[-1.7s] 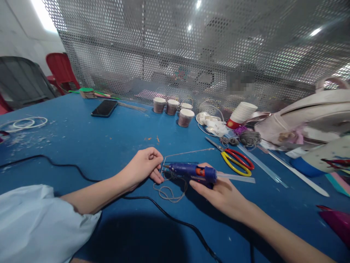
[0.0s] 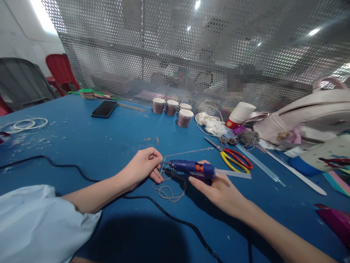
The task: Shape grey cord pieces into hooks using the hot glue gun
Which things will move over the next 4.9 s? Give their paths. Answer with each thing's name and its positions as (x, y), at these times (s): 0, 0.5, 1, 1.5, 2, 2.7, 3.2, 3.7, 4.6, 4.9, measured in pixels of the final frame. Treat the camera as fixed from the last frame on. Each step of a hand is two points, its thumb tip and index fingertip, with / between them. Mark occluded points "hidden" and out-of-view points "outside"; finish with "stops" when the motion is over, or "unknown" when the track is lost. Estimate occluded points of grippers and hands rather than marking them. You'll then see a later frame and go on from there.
blue hot glue gun: (196, 169) (205, 165) (209, 155) stops
grey cord with stiff bent end: (165, 173) (165, 171) (165, 168) (169, 170) (171, 173) (173, 176) (174, 177) stops
left hand: (165, 157)/(162, 161) (164, 157)/(161, 161) (161, 150)/(158, 153) (166, 155)/(163, 158) (170, 163)/(167, 165) (174, 166)/(169, 168) (175, 170)/(168, 173) (175, 170)/(168, 173) (175, 173)/(169, 177) (175, 176)/(169, 181)
right hand: (190, 175)/(191, 180) (197, 173)/(197, 181) (207, 163)/(204, 159) (252, 154)/(253, 141) (199, 167)/(196, 169) (201, 172)/(196, 166) (204, 170)/(200, 171) stops

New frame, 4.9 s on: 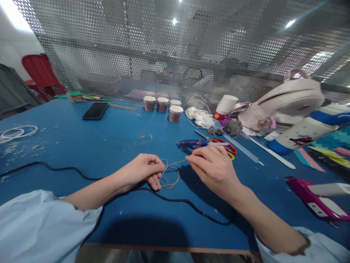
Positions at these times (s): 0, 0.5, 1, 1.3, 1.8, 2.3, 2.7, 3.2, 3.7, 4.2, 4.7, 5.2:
blue hot glue gun: (195, 145) (195, 145) (195, 145) (197, 146) (197, 154) (191, 160) (191, 161) (194, 162) (193, 164) (193, 165) (192, 168) (192, 168)
grey cord with stiff bent end: (168, 167) (168, 167) (157, 162) (158, 162) (158, 161) (161, 163) stops
left hand: (168, 166)/(163, 171) (168, 166)/(164, 170) (152, 147)/(150, 149) (153, 149)/(152, 152) (154, 148)/(151, 151) (159, 151)/(155, 155) (160, 152)/(156, 155) (161, 153)/(157, 156) (161, 154)/(157, 157) (161, 153)/(158, 157) stops
right hand: (191, 159)/(188, 159) (191, 159)/(189, 162) (222, 160)/(220, 165) (198, 154)/(203, 152) (193, 164)/(190, 166) (183, 166)/(176, 159) (183, 167)/(176, 160) (185, 168)/(181, 166) (184, 168)/(189, 171) (184, 170)/(189, 174) (184, 173)/(189, 176) (183, 173)/(187, 177)

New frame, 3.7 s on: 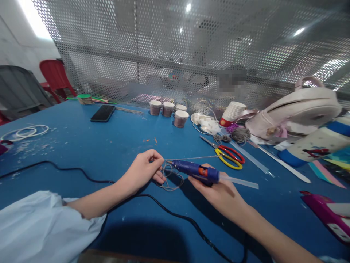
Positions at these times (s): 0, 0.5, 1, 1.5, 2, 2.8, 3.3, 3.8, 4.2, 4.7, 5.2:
blue hot glue gun: (200, 172) (199, 173) (198, 176) (198, 176) (202, 157) (187, 154) stops
left hand: (166, 160)/(162, 163) (166, 159)/(163, 162) (166, 159)/(162, 162) (165, 158)/(161, 160) (156, 149)/(153, 151) (164, 153)/(159, 157) (166, 156)/(161, 160) (168, 161)/(164, 164) (170, 163)/(166, 166) (173, 168)/(168, 171) (173, 169)/(169, 173)
right hand: (189, 175)/(195, 179) (189, 178)/(194, 183) (189, 181)/(195, 185) (189, 181)/(193, 186) (198, 164)/(200, 166) (188, 153)/(184, 153) (190, 160)/(186, 160) (192, 160)/(189, 160) (192, 163)/(188, 159) (196, 162)/(190, 163) (196, 162)/(191, 164)

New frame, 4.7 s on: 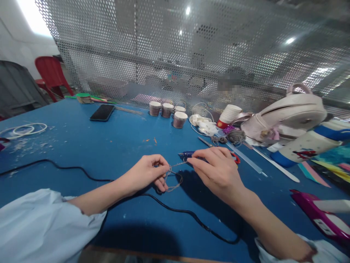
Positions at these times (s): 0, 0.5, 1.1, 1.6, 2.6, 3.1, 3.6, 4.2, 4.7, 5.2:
blue hot glue gun: (188, 154) (188, 154) (188, 154) (188, 154) (198, 165) (197, 165) (198, 166) stops
grey cord with stiff bent end: (172, 171) (173, 172) (170, 171) (162, 165) (165, 167) stops
left hand: (173, 167)/(168, 170) (173, 168)/(169, 172) (170, 165)/(166, 169) (157, 151)/(155, 153) (164, 156)/(160, 159) stops
right hand: (195, 161)/(189, 162) (195, 161)/(190, 163) (192, 163)/(188, 163) (210, 178)/(212, 182) (188, 171)/(182, 165) (187, 171)/(183, 166) (188, 172)/(183, 169) (188, 173)/(183, 168) (188, 172)/(188, 174) (188, 172)/(191, 174)

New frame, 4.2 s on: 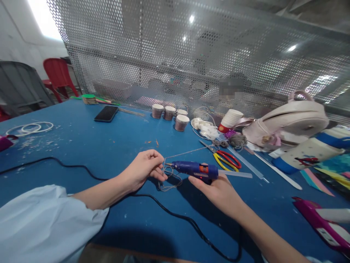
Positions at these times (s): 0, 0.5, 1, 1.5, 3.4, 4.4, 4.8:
blue hot glue gun: (200, 169) (198, 169) (201, 169) (199, 172) (200, 160) stops
left hand: (165, 159)/(162, 162) (167, 160)/(163, 163) (167, 160)/(163, 162) (168, 159)/(163, 162) (162, 154)/(158, 156) (167, 168)/(169, 166) (173, 170)/(168, 173)
right hand: (190, 175)/(184, 170) (190, 174)/(190, 176) (189, 174)/(192, 177) (189, 177)/(185, 176) (248, 157)/(246, 164) (196, 168)/(194, 171) (196, 169)/(193, 173)

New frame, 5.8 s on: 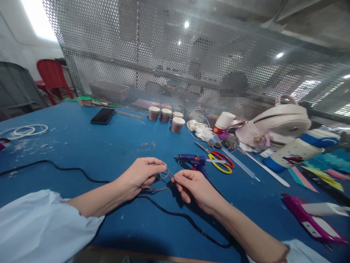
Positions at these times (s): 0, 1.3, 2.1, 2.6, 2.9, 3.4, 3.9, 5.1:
blue hot glue gun: (195, 161) (195, 161) (195, 161) (195, 161) (195, 161) (195, 161) (197, 163) (190, 178)
left hand: (169, 166)/(165, 168) (164, 159)/(157, 163) (167, 163)/(159, 164) (171, 166)/(157, 164) (171, 167)/(155, 163) (167, 165)/(151, 160) (170, 168)/(154, 161) (169, 169)/(156, 164)
right hand: (173, 174)/(173, 184) (178, 169)/(178, 175) (177, 170)/(179, 173) (173, 172)/(174, 176) (168, 173)/(170, 179) (205, 170)/(213, 175) (185, 168)/(186, 169) (181, 180)/(190, 187)

